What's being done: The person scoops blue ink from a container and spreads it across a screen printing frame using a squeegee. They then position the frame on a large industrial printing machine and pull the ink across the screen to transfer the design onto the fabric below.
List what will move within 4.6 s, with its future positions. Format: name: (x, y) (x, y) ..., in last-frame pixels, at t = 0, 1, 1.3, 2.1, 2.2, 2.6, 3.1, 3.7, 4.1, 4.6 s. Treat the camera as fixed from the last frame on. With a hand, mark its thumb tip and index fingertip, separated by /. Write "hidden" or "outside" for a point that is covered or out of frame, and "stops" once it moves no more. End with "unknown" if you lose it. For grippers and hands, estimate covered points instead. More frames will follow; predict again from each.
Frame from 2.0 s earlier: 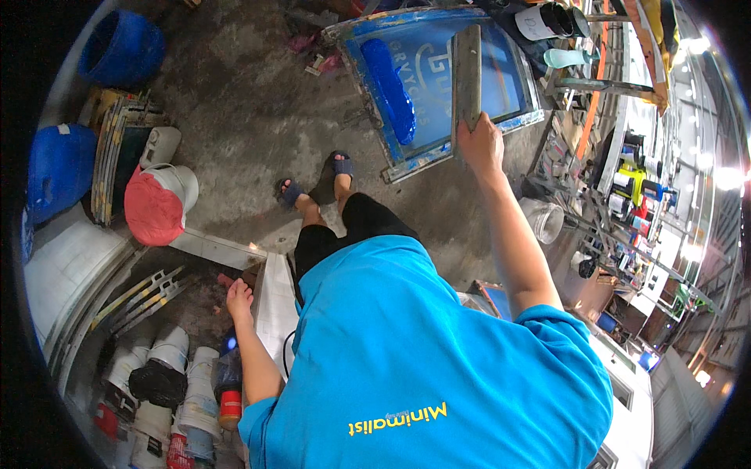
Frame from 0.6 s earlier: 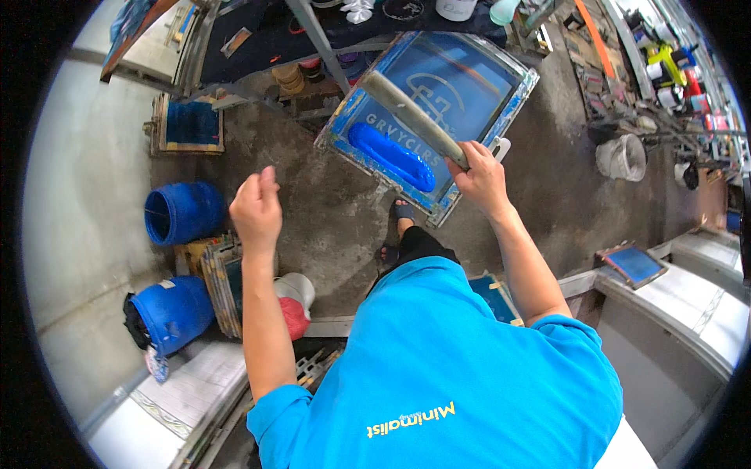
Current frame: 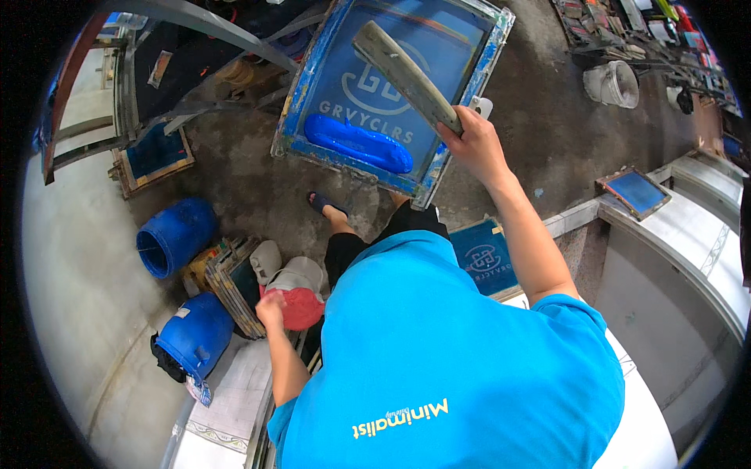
wooden squeegee: (406, 80) (338, 181) (335, 181) (374, 143) (374, 142) (396, 152) (397, 161) (395, 165) (394, 157) (268, 181)
blue screen printing frame with white handle: (393, 88) (393, 88) (393, 88) (393, 88) (393, 88) (393, 88) (393, 88) (393, 88) (393, 88) (410, 99)
left hand: (276, 289)/(275, 292) (247, 269)/(253, 277) (240, 245)/(247, 252) (251, 233)/(246, 225) (251, 210)/(243, 197) (276, 205)/(269, 192) (360, 186)/(351, 147) (354, 216)/(339, 181) (344, 170)/(334, 147) (237, 205)/(259, 193)
right hand: (442, 125)/(446, 114) (382, 212)/(375, 191) (392, 211)/(387, 189) (428, 183)/(426, 170) (433, 180)/(431, 166) (435, 177)/(433, 167) (431, 182)/(430, 170) (436, 192)/(435, 184) (509, 186)/(513, 172) (494, 131)/(489, 139)

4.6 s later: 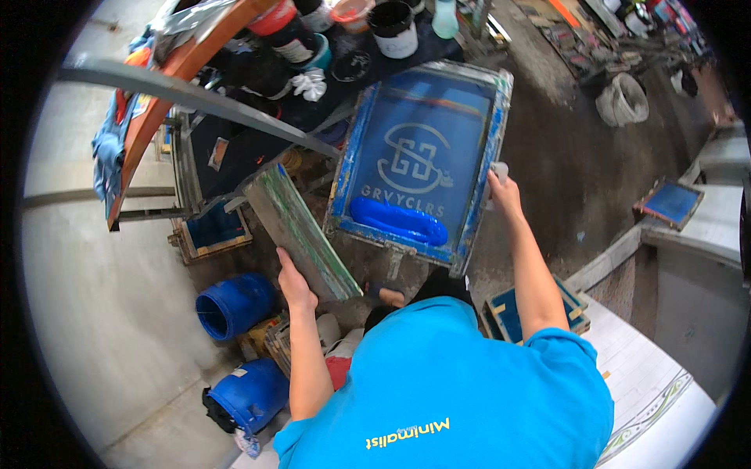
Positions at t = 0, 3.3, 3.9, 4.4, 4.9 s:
wooden squeegee: (302, 234) (136, 32) (155, 3) outside outside
blue screen printing frame with white handle: (418, 162) (153, 4) outside outside outside
left hand: (277, 251)/(297, 246) (133, 31)/(141, 26) (155, 3)/(156, 6) outside outside

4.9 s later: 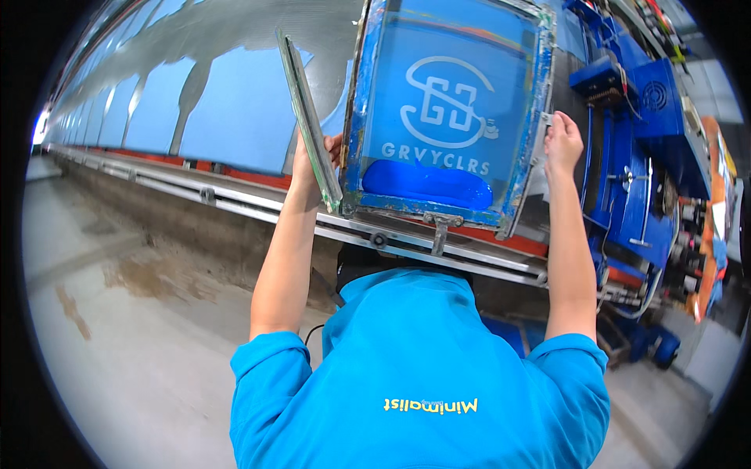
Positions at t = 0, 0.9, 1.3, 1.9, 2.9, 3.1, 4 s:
wooden squeegee: (309, 123) (331, 111) (457, 109) (479, 159) (485, 187) (488, 187) (485, 206)
blue screen printing frame with white handle: (446, 111) (447, 126) (451, 129) (490, 114) stops
left hand: (304, 120)/(327, 146) (317, 105)/(333, 123) (432, 106)/(397, 107) (449, 159)/(430, 135) (427, 186)/(433, 165) (431, 184)/(437, 165) (413, 214)/(435, 186)
right hand: (556, 113)/(555, 111) (538, 132)/(542, 128) (538, 130)/(543, 128) (509, 177)/(516, 166) (523, 211)/(531, 193) (526, 210)/(534, 192) (488, 164)/(490, 162)

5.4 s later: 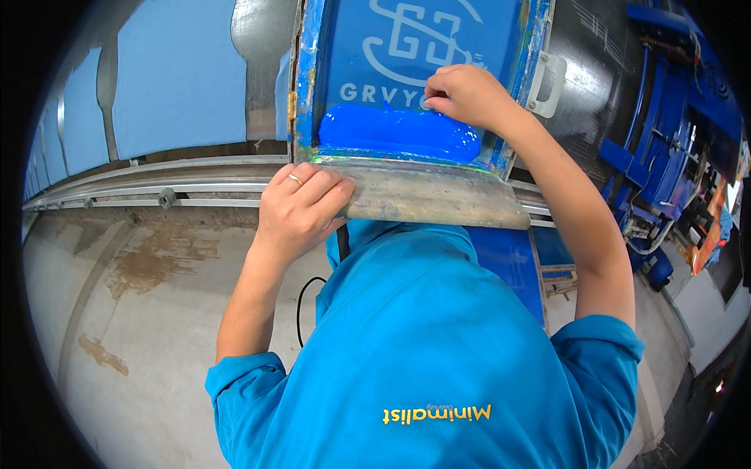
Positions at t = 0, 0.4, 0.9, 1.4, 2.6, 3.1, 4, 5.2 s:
wooden squeegee: (418, 195) (421, 195) (423, 192) (420, 185) (420, 178) (436, 183) (446, 175) (425, 113)
left hand: (334, 209)/(350, 183) (337, 209)/(350, 184) (335, 210)/(349, 183) (326, 204)/(340, 182) (323, 203)/(338, 174) (335, 203)/(353, 176) (352, 186)/(367, 164) (380, 121)/(354, 89)
right hand: (429, 103)/(434, 97) (419, 103)/(428, 97) (482, 31)/(493, 33) outside (586, 14)/(579, 13) (525, 252)/(524, 257) (531, 219)/(558, 197) (503, 105)/(504, 98)

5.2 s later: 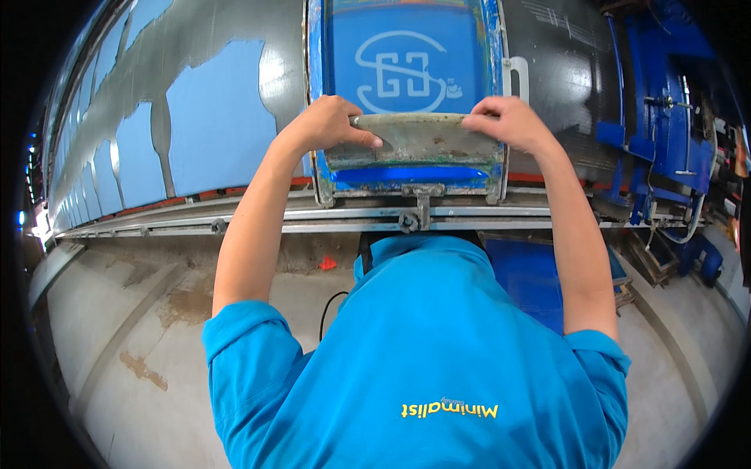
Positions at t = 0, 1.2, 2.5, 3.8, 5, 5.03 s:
wooden squeegee: (413, 137) (414, 26) (416, 8) (414, 118) (409, 12) (408, 12)
left hand: (377, 148)/(357, 128) (391, 32)/(400, 15) (387, 14)/(386, 2) (355, 133)/(354, 116) (360, 23)/(344, 17) (360, 24)/(345, 18)
right hand: (476, 115)/(480, 110) (515, 61)/(515, 63) (517, 52)/(522, 55) (470, 125)/(470, 115) (454, 23)/(464, 17) (454, 23)/(464, 17)

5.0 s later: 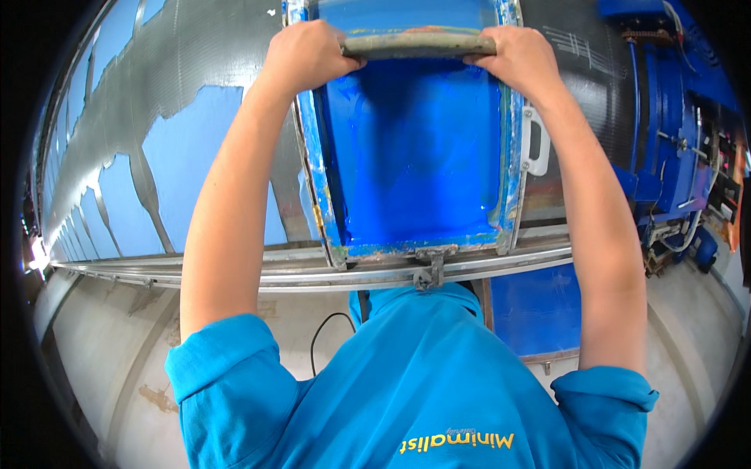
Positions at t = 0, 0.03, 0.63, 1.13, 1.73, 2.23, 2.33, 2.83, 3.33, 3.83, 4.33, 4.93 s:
wooden squeegee: (417, 47) (416, 47) (425, 182) (426, 220) (432, 237) (429, 232) (427, 229) (417, 199) (407, 84) (404, 40) (397, 54) (393, 219)
blue screen printing frame with white handle: (411, 127) (411, 127) (411, 127) (411, 127) (411, 127) (411, 127) (411, 127) (411, 127) (405, 114) (399, 112) (392, 109) (380, 107)
left hand: (356, 63)/(336, 53) (357, 64)/(337, 55) (365, 200)/(360, 180) (368, 237)/(366, 215) (374, 244)/(370, 235) (388, 243)/(366, 231) (390, 242)/(363, 226) (389, 217)/(353, 180) (367, 103)/(331, 80) (351, 59)/(326, 40) (361, 70)/(377, 41) (371, 245)/(387, 219)
right hand: (470, 61)/(482, 51) (470, 61)/(482, 52) (486, 183)/(484, 173) (479, 222)/(482, 215) (490, 237)/(492, 228) (481, 231)/(485, 223) (477, 230)/(482, 219) (469, 191)/(478, 172) (525, 104)/(522, 109) (526, 106)/(523, 115) (523, 106)/(520, 119) (517, 100)/(513, 110)

